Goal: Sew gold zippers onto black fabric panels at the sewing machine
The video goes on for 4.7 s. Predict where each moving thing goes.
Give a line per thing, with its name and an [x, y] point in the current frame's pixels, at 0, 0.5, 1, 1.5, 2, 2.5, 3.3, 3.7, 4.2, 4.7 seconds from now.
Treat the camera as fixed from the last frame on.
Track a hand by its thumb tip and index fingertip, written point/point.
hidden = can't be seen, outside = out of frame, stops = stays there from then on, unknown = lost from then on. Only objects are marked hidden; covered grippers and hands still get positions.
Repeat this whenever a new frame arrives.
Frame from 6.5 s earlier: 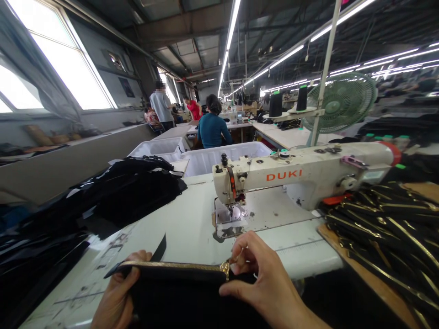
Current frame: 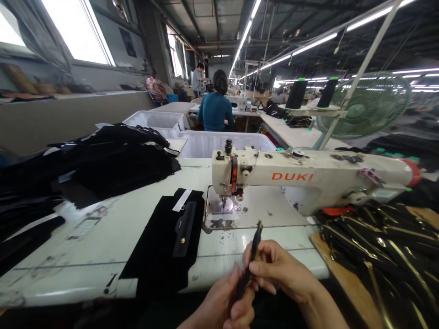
black fabric panel with white label: [168, 242] [168, 242] [169, 238] [193, 234] [195, 232] [194, 229] stops
gold zipper on black tape: [249, 265] [233, 250] [231, 241] [225, 239] [227, 237] [228, 235] [227, 232] stops
left hand: [240, 263]/[260, 292] [237, 264]/[251, 277] [204, 203]/[204, 199] [210, 232]/[220, 213] [214, 230]/[224, 214] [214, 234]/[225, 213] [213, 231]/[227, 210] [213, 227]/[227, 208] stops
right hand: [252, 266]/[245, 264] [230, 225]/[234, 221] [231, 228]/[224, 218] [229, 234]/[224, 222] [230, 234]/[223, 222] [229, 233]/[223, 222] [229, 219]/[223, 209] [230, 216]/[224, 206] stops

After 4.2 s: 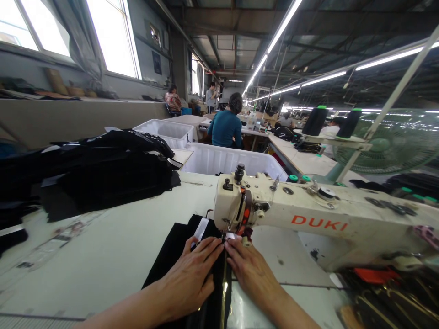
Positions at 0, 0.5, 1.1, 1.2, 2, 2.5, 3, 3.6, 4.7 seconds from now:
black fabric panel with white label: [185, 274] [184, 271] [177, 292] [177, 290] [178, 296] [178, 295] [175, 303] [181, 271] [194, 261]
gold zipper on black tape: [226, 286] [227, 284] [227, 316] [227, 318] [229, 316] [228, 320] [225, 321] [225, 285] [232, 271]
left hand: [207, 273]/[228, 246] [207, 273]/[229, 247] outside/[221, 325] outside/[214, 320] outside outside outside outside/[236, 313] [226, 301]/[231, 298]
right hand: [233, 258]/[223, 244] [234, 258]/[224, 244] outside/[227, 321] outside outside outside [251, 320]/[229, 303] [241, 263]/[222, 246] [258, 327]/[244, 307]

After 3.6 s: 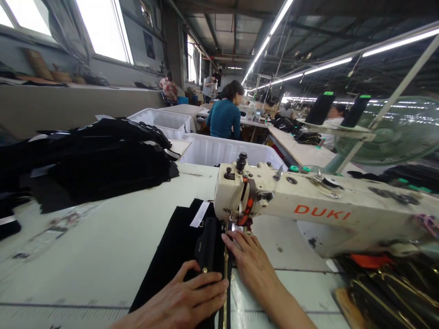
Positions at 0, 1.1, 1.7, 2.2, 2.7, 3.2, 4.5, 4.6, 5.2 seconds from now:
black fabric panel with white label: [182, 260] [193, 247] [188, 234] [188, 233] [186, 245] [186, 248] [193, 218] [194, 218] [194, 210]
gold zipper on black tape: [226, 272] [232, 259] [225, 246] [228, 244] [227, 268] [227, 262] [225, 238] [225, 237] [225, 232]
left hand: [212, 318]/[237, 299] [227, 287]/[232, 284] [217, 253]/[219, 257] [216, 268]/[221, 275] [219, 292]/[236, 288] [211, 325]/[239, 279] [214, 292]/[227, 244] [214, 289]/[228, 244] [215, 278]/[228, 236]
right hand: [241, 252]/[222, 235] [258, 310]/[244, 292] [233, 242]/[232, 246] [238, 230]/[235, 230] [242, 227]/[237, 222] [239, 259]/[224, 244] [239, 258]/[226, 242] [239, 258]/[225, 242] [241, 258]/[227, 235]

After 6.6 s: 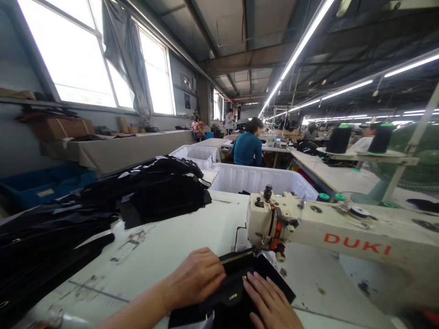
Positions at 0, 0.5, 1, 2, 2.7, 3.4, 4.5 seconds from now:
black fabric panel with white label: [235, 294] [294, 293] [302, 296] [304, 315] [304, 309] [302, 299] [301, 295]
gold zipper on black tape: [232, 260] [254, 285] [260, 292] [263, 309] [263, 303] [261, 299] [261, 292]
plain black fabric panel: hidden [165, 195] [168, 196] [223, 292] [223, 287] [223, 285] [223, 278]
left hand: [222, 274]/[221, 278] [173, 215]/[172, 211] [176, 213]/[175, 208] outside/[262, 308] [255, 313]/[267, 282] [254, 310]/[263, 276] [254, 309]/[263, 274]
right hand: [256, 303]/[245, 286] [276, 308]/[263, 283] [274, 301]/[263, 276] [278, 325]/[258, 293] [279, 322]/[261, 292] [272, 300]/[259, 274] [269, 294]/[260, 271]

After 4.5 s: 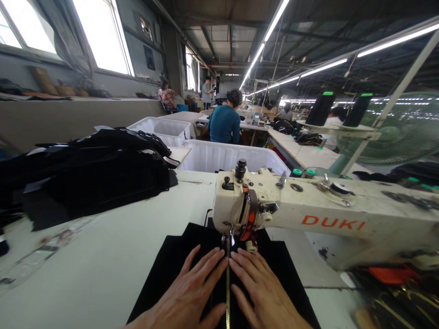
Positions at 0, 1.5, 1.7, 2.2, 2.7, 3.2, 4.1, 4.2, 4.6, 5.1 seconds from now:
black fabric panel with white label: [271, 279] [269, 272] [271, 271] [278, 301] [285, 314] [284, 309] [283, 314] [283, 313] [279, 295] [269, 268]
gold zipper on black tape: [228, 283] [229, 279] [230, 280] [230, 297] [233, 303] [234, 299] [231, 297] [231, 297] [229, 288] [228, 262]
plain black fabric panel: [182, 277] [186, 271] [188, 269] [175, 311] [172, 323] [172, 314] [174, 310] [174, 310] [175, 298] [180, 266]
left hand: [219, 303]/[231, 263] [221, 293]/[233, 254] [222, 295]/[234, 252] outside/[234, 321] outside outside outside outside outside outside/[237, 310]
right hand: [237, 283]/[228, 260] [237, 272]/[227, 251] [241, 270]/[228, 249] outside/[229, 302] outside outside outside outside outside [229, 298]/[229, 308]

